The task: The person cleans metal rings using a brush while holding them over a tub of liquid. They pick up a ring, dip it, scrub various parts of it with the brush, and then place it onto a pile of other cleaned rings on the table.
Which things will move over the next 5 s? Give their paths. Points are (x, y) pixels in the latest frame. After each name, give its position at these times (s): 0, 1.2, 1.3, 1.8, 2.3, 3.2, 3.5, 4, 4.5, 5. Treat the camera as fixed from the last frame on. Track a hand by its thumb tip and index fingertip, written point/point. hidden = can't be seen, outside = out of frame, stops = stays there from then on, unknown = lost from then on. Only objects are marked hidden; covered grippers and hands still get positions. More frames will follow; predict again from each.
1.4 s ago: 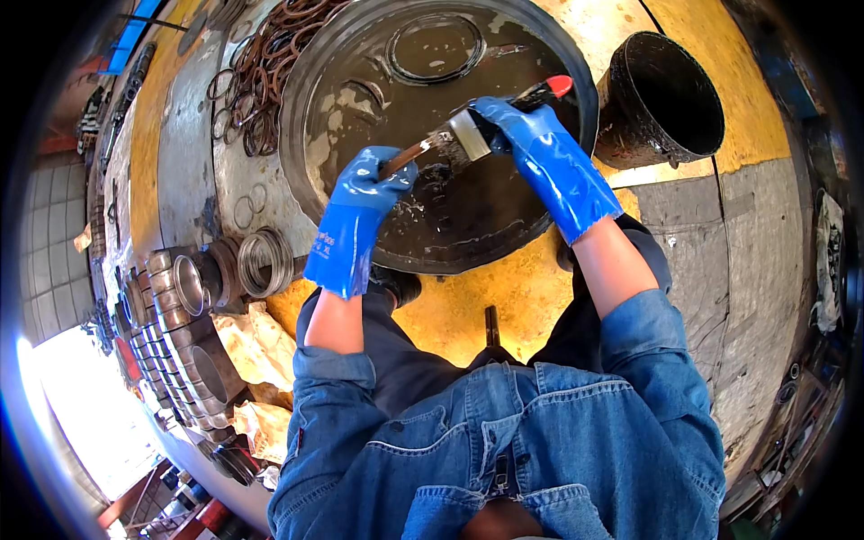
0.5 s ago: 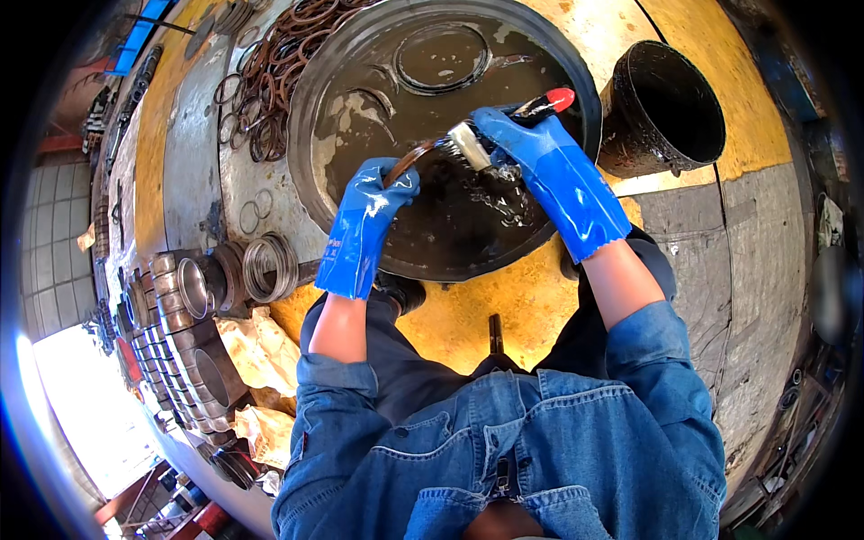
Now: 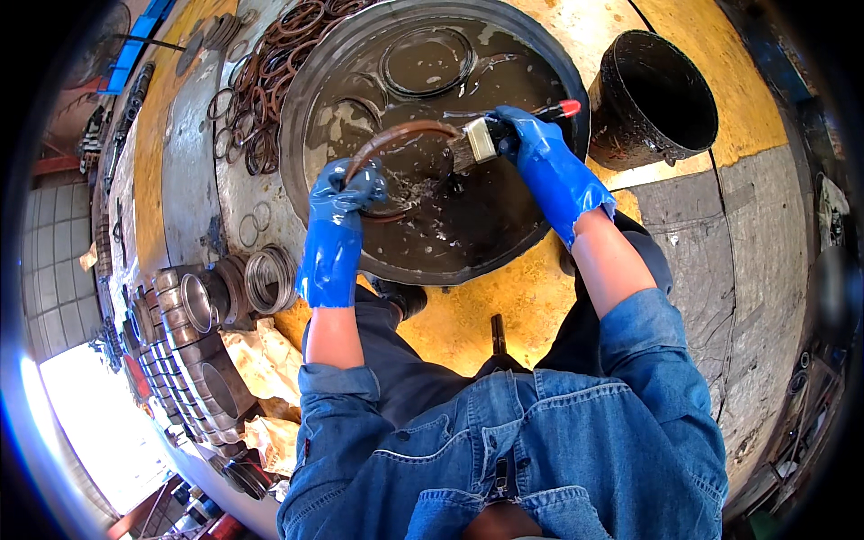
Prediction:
reddish-brown ring: (402, 170) (433, 184) (429, 175) (409, 163) (397, 169) (416, 163) (419, 165) (413, 164) (416, 168) (422, 170)
paintbrush with red-tipped black handle: (508, 131) (463, 184) (486, 162) (481, 132) (494, 161) (447, 191) (448, 188) (448, 170) (444, 193) (453, 179)
left hand: (374, 174)/(374, 161) (430, 194)/(422, 176) (414, 181)/(410, 174) (400, 181)/(393, 165) (360, 159)/(368, 147) (401, 160)/(402, 147) (402, 158)/(404, 146) (405, 159)/(406, 151) (400, 163)/(403, 150) (408, 162)/(410, 151)
right hand: (497, 106)/(492, 107) (461, 185)/(459, 173) (476, 163)/(486, 156) (466, 115)/(462, 125) (480, 155)/(482, 158) (433, 185)/(431, 187) (437, 192)/(439, 186) (460, 162)/(436, 135) (432, 185)/(432, 191) (460, 182)/(457, 171)

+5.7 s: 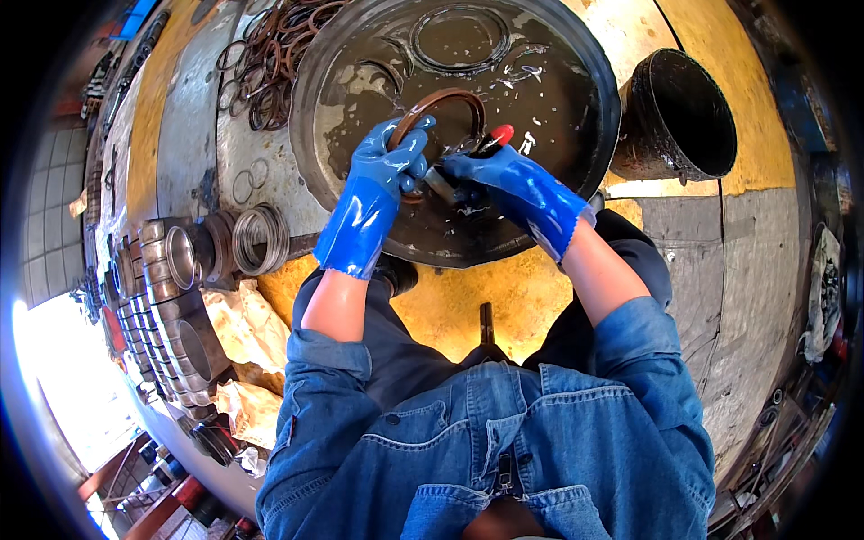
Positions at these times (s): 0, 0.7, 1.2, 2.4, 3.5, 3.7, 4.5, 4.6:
reddish-brown ring: (436, 143) (440, 141) (435, 140) (418, 136) (416, 119) (420, 119) (427, 162) (434, 163)
paintbrush with red-tipped black handle: (463, 170) (469, 149) (464, 173) (477, 143) (497, 149) (498, 140) (442, 162) (441, 172)
left hand: (423, 138)/(423, 125) (426, 137)/(429, 125) (420, 134)/(422, 121) (393, 128)/(402, 114) (354, 121)/(370, 101) (381, 135)/(362, 116) (407, 138)/(410, 132) (411, 141)/(414, 133)
right hand: (451, 164)/(450, 169) (477, 138)/(462, 112) (455, 163)/(452, 170) (462, 147)/(459, 143) (471, 138)/(472, 145) (481, 143)/(490, 142) (438, 170)/(425, 142) (442, 169)/(420, 139)

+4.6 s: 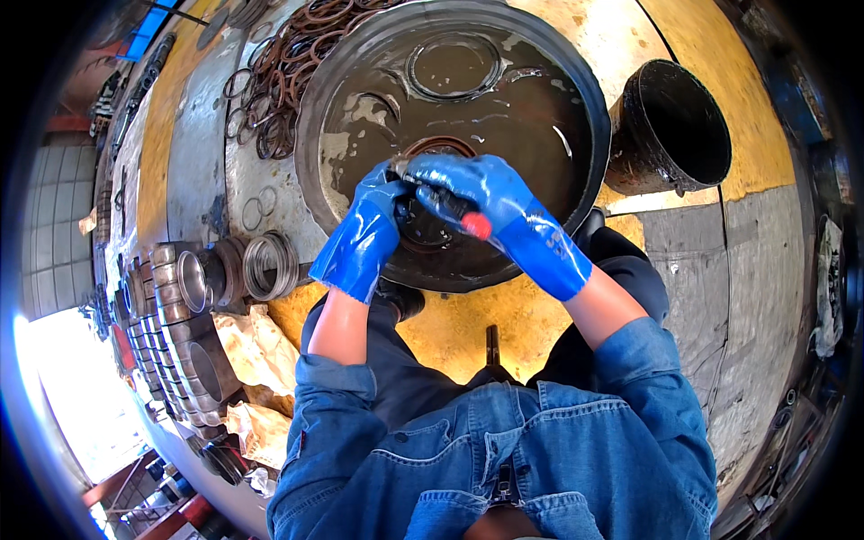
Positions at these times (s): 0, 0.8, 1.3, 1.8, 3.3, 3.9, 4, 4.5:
reddish-brown ring: (433, 192) (427, 207) (429, 206) (418, 179) (408, 152) (442, 174) (425, 192) (426, 188)
paintbrush with red-tipped black handle: (437, 201) (437, 204) (440, 201) (494, 166) (486, 178) (491, 171) (501, 165) (467, 146)
left hand: (410, 172)/(413, 163) (385, 163)/(411, 171) (384, 163)/(415, 169) (369, 155)/(404, 148) (332, 160)/(370, 135) (429, 185)/(424, 170) (408, 173)/(409, 164) (402, 167)/(409, 161)
right hand: (439, 199)/(416, 171) (431, 214)/(417, 197) (432, 206)/(418, 187) (481, 164)/(489, 173) (461, 170)/(469, 185) (483, 169)/(483, 154) (496, 163)/(508, 162) (455, 149)/(449, 135)

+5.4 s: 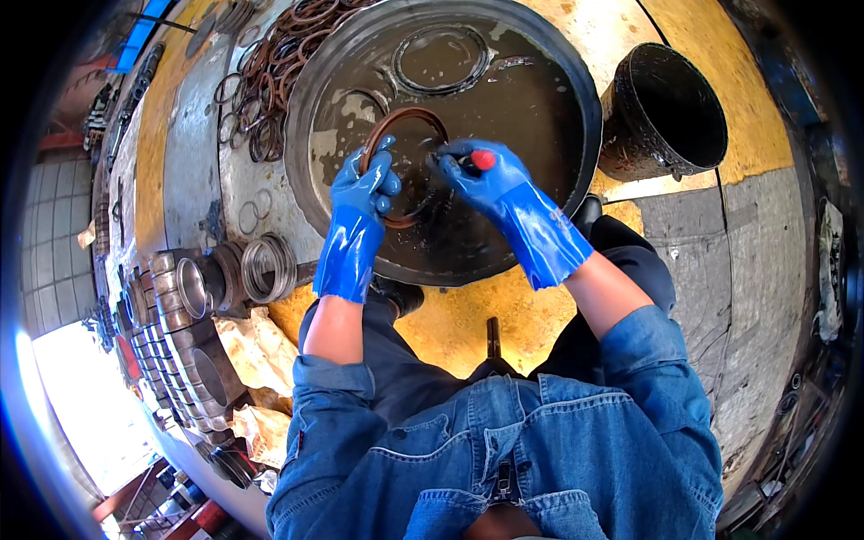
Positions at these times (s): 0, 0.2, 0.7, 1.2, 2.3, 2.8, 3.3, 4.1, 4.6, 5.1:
reddish-brown ring: (405, 166) (414, 169) (424, 165) (428, 161) (394, 154) (393, 154) (411, 169) (425, 166) (424, 170) (437, 170)
paintbrush with red-tipped black handle: (459, 161) (456, 160) (452, 173) (458, 188) (455, 194) (446, 179) (450, 165) (448, 187) (508, 139) (469, 174)
left hand: (386, 157)/(387, 144) (399, 160)/(401, 146) (409, 162)/(411, 145) (409, 159)/(409, 142) (357, 151)/(366, 136) (357, 147)/(365, 134) (394, 157)/(401, 146) (407, 165)/(410, 149) (419, 166)/(420, 158) (412, 177)/(392, 141)
right hand: (449, 164)/(438, 152) (460, 162)/(448, 138) (440, 178)/(436, 175) (448, 174)/(440, 182) (446, 181)/(444, 188) (439, 171)/(433, 173) (450, 159)/(437, 141) (437, 197)/(437, 191) (499, 139)/(503, 127) (460, 186)/(465, 186)

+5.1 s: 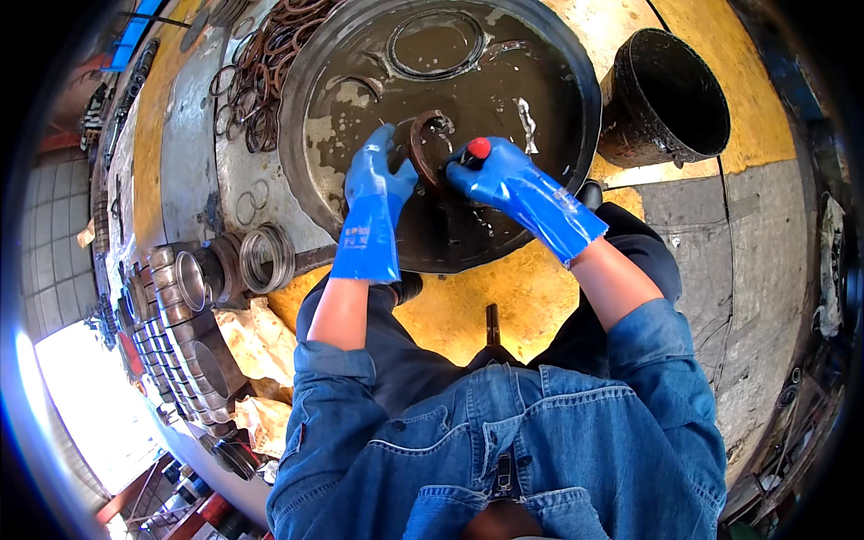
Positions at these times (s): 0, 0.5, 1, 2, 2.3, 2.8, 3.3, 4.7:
reddish-brown ring: (435, 155) (441, 173) (446, 176) (429, 182) (431, 176) (434, 182) (413, 177) (391, 149)
paintbrush with red-tipped black handle: (467, 159) (464, 137) (490, 122) (431, 165) (433, 206) (485, 159) (465, 197) (439, 178)
left hand: (410, 163)/(389, 127) (417, 169)/(422, 158) (424, 178)/(421, 169) (392, 152)/(409, 159) (397, 165)/(407, 171) (404, 166)/(411, 171) (389, 157)/(397, 157) (358, 131)/(362, 135)
right hand: (458, 171)/(464, 171) (443, 142)/(439, 135) (460, 118)/(460, 119) (414, 173)/(410, 164) (425, 219)/(412, 210) (467, 164)/(474, 166) (447, 196)/(457, 205) (433, 172)/(435, 177)

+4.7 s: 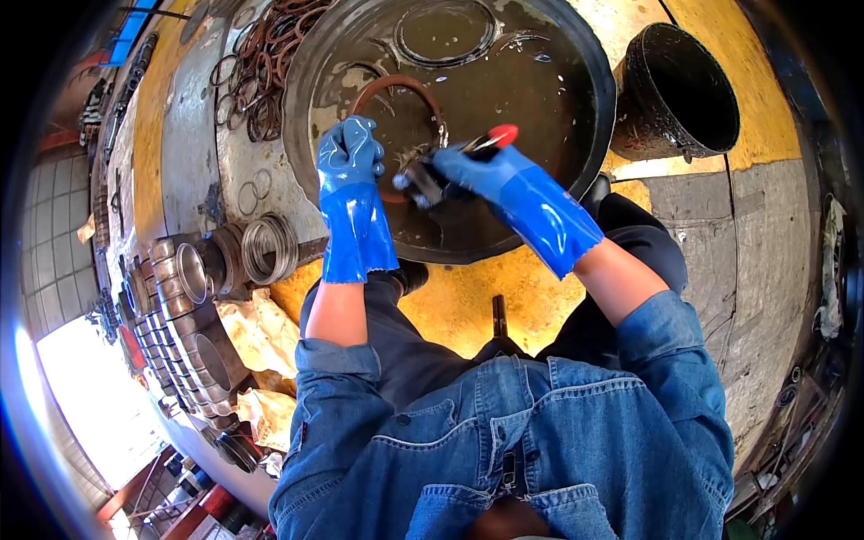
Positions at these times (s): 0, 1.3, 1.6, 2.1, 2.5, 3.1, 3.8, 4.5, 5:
reddish-brown ring: (398, 138) (418, 138) (397, 149) (413, 155) (417, 143) (408, 115) (427, 162) (413, 160) (393, 125)
paintbrush with red-tipped black handle: (448, 167) (453, 176) (474, 131) (468, 107) (509, 117) (479, 144) (517, 116) (446, 108) (484, 149)
left hand: (363, 119)/(367, 124) (384, 124)/(392, 128) (345, 126)/(361, 132) (384, 131)/(393, 140) (390, 126)/(395, 129) (332, 125)/(356, 122) (406, 144)/(406, 141) (400, 143)/(400, 131) (368, 125)/(368, 108)
right hand: (442, 161)/(443, 167) (443, 170)/(440, 181) (465, 131)/(464, 123) (453, 102)/(433, 101) (505, 97)/(485, 110) (472, 118)/(464, 140) (499, 106)/(498, 115) (463, 127)/(459, 126) (482, 142)/(472, 139)

